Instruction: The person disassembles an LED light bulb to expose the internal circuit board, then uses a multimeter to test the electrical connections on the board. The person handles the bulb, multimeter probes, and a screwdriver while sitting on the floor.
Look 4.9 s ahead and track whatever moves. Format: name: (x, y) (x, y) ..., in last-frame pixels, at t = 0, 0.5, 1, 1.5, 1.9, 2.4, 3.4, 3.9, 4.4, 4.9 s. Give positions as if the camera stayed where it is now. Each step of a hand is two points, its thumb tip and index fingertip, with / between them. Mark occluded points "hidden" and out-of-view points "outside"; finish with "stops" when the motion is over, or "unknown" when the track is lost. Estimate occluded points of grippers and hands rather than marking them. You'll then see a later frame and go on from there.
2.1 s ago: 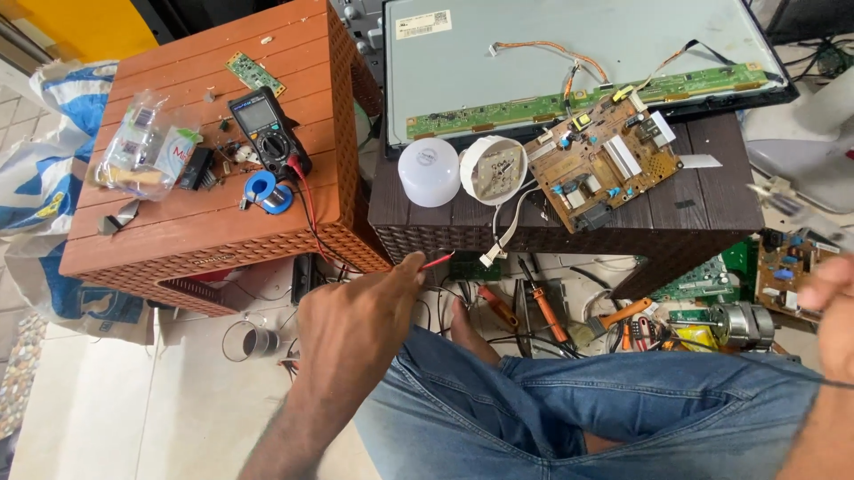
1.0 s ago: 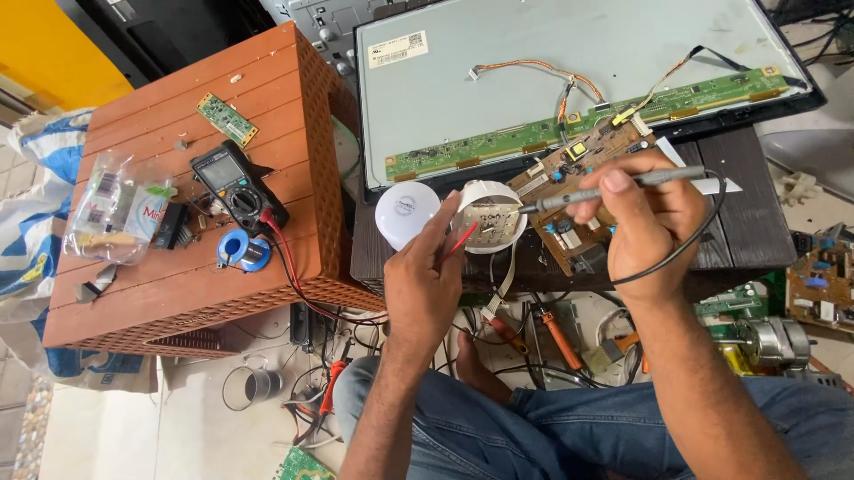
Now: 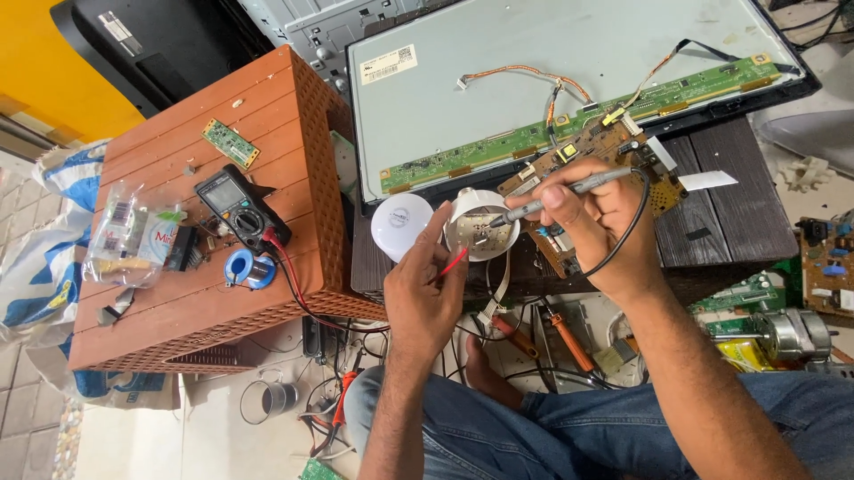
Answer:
red multimeter probe: (450, 264) (453, 289) (448, 239) (454, 241) (455, 235) (462, 234) (458, 230) (429, 258) (431, 251) (433, 248)
left hand: (463, 255)/(446, 208) (447, 290)/(440, 258) (428, 256)/(434, 239) (432, 263)/(437, 245) (430, 261)/(440, 244) (437, 263)/(450, 237) (442, 254)/(445, 232) (443, 248)/(452, 227) (444, 250)/(451, 224) (442, 239)/(446, 232)
right hand: (546, 195)/(545, 198) (548, 198)/(539, 198) (547, 202)/(549, 199) (548, 206)/(550, 204) (544, 207)/(549, 207) (546, 206)/(550, 204) (545, 213)/(547, 209) (554, 204)/(557, 201) (546, 199)/(548, 192) (536, 199)/(531, 198)

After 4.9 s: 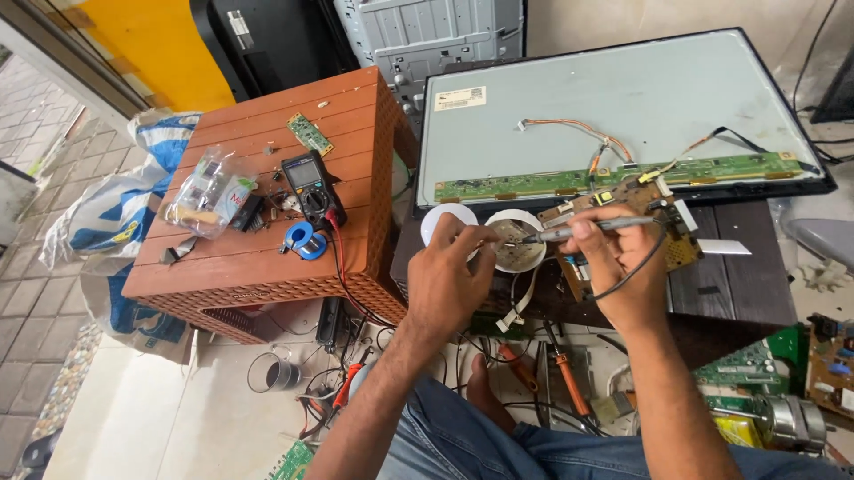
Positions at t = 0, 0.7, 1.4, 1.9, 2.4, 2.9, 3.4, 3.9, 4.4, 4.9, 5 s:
red multimeter probe: (478, 248) (489, 242) (479, 230) (489, 226) stops
left hand: (487, 242)/(492, 237) (499, 241)/(490, 241) (503, 243)/(483, 222) (505, 242)/(486, 221) stops

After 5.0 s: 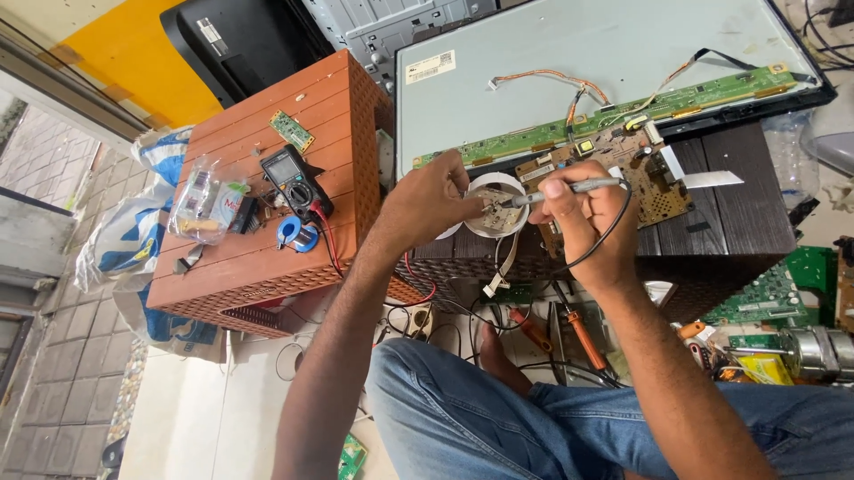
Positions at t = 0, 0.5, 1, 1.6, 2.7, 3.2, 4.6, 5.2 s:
red multimeter probe: (466, 196) (465, 197) (463, 197) (421, 255) (465, 218) stops
left hand: (481, 204)/(461, 190) (480, 205)/(461, 191) (477, 206)/(464, 191) (449, 247)/(446, 245) (482, 215)/(472, 199) stops
right hand: (552, 181)/(544, 189) (557, 180)/(549, 190) (567, 174)/(556, 184) (561, 172)/(553, 184) (561, 170)/(553, 184) (557, 174)/(552, 181) (542, 195)/(539, 198) (550, 192)/(545, 195)

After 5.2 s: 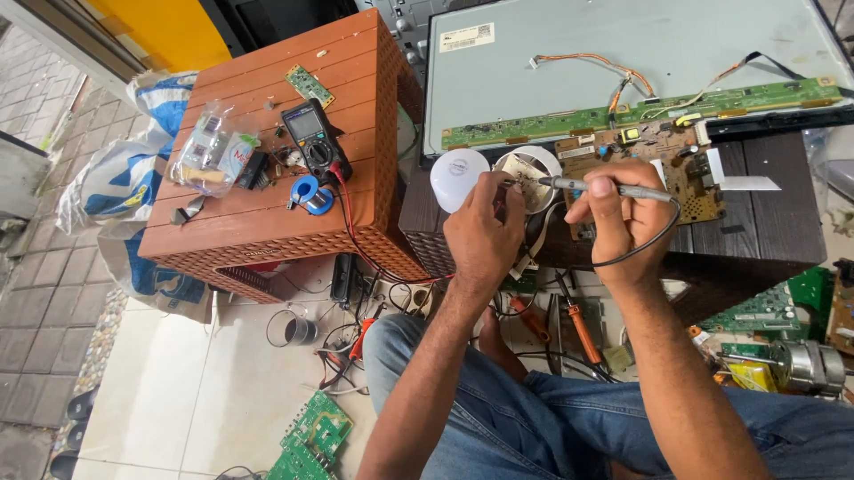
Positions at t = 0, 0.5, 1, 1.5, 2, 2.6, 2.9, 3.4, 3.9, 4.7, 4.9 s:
red multimeter probe: (500, 197) (501, 197) (500, 197) (500, 198) (496, 198) (503, 206) (481, 203) (444, 197) (456, 194) (476, 187) (481, 185)
grey multimeter probe: (603, 188) (604, 189) (601, 191) (602, 191) (629, 180) (628, 177) (638, 167) (644, 182) (629, 189) (632, 184) (640, 187)
white LED bulb body with exposed circuit board: (528, 177) (528, 177) (528, 177) (528, 177) (534, 178) (530, 175) (535, 176) (494, 164) (502, 158) (534, 147) (529, 148)
left hand: (512, 189)/(509, 177) (510, 191)/(510, 180) (510, 190)/(508, 179) (513, 191)/(508, 180) (512, 196)/(507, 160) (548, 195)/(497, 154) (567, 212)/(501, 138) (476, 181)/(465, 147) (493, 180)/(468, 151) (511, 162)/(497, 141) (502, 162)/(500, 141)
right hand: (600, 176)/(590, 179) (603, 177)/(593, 182) (604, 183)/(592, 186) (600, 180)/(589, 184) (628, 171)/(615, 171) (630, 170)/(615, 169) (642, 168)/(627, 147) (642, 175)/(629, 156) (626, 187)/(612, 166) (633, 196)/(630, 153) (638, 195)/(634, 154)

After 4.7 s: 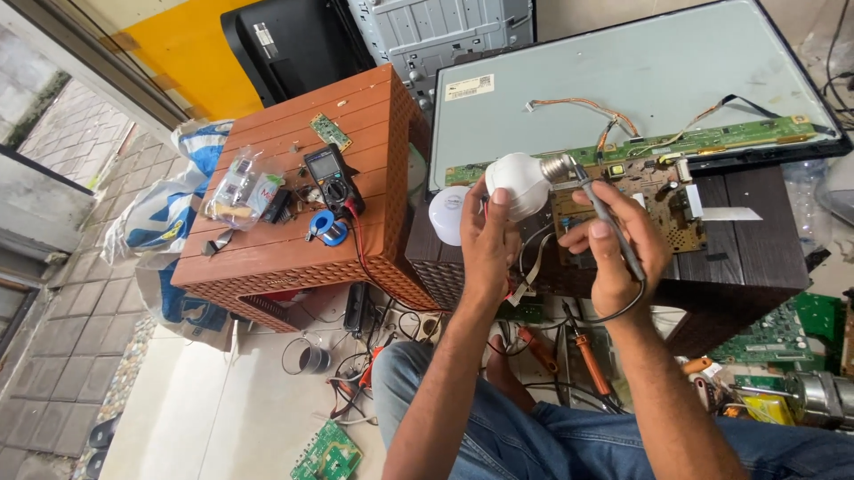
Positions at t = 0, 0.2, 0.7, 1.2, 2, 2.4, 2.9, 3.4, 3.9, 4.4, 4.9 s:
red multimeter probe: (469, 217) (473, 215) (484, 211) (491, 211) (495, 226) (512, 254) (534, 291) (559, 333) (550, 347) (542, 362) (530, 348)
grey multimeter probe: (600, 213) (607, 216) (603, 218) (592, 223) (662, 288) (642, 339) (599, 336) (618, 322) (607, 338) (599, 355) (610, 358)
white LED bulb body with exposed circuit board: (522, 183) (517, 183) (521, 184) (535, 182) (536, 195) stops
left hand: (497, 195)/(488, 177) (490, 195)/(491, 177) (497, 194)/(490, 168) (513, 199)/(491, 168) (556, 230)/(483, 173) (535, 271)/(501, 226) (559, 329)/(519, 265) (535, 349)/(532, 343) (526, 350)/(520, 362) (535, 357)/(529, 370) (518, 337)/(525, 375)
right hand: (600, 223)/(599, 187) (604, 222)/(602, 187) (598, 222)/(594, 188) (589, 228)/(586, 195) (656, 294)/(649, 259) (594, 348)/(609, 311) (560, 336)/(569, 323) (591, 327)/(598, 323) (576, 349)/(581, 340) (562, 361)/(573, 361) (569, 361)/(582, 356)

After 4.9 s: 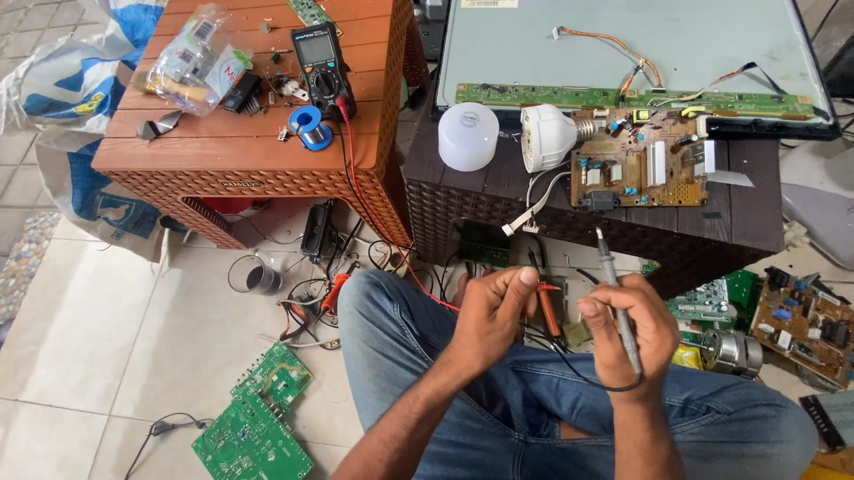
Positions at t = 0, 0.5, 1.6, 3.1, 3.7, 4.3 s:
red multimeter probe: (542, 287) (502, 339) (522, 301) hidden hidden hidden
grey multimeter probe: (619, 304) (560, 290) (542, 282) (11, 409) (170, 408) (270, 367)
left hand: (533, 275)/(530, 314) (537, 334)/(530, 327) (523, 306)/(515, 305) (83, 373)/(92, 363) (201, 383)/(197, 378) (302, 374)/(308, 376)
right hand: (577, 303)/(589, 300) (549, 327)/(536, 275) (568, 335)/(564, 325) (556, 338)/(557, 332) stops

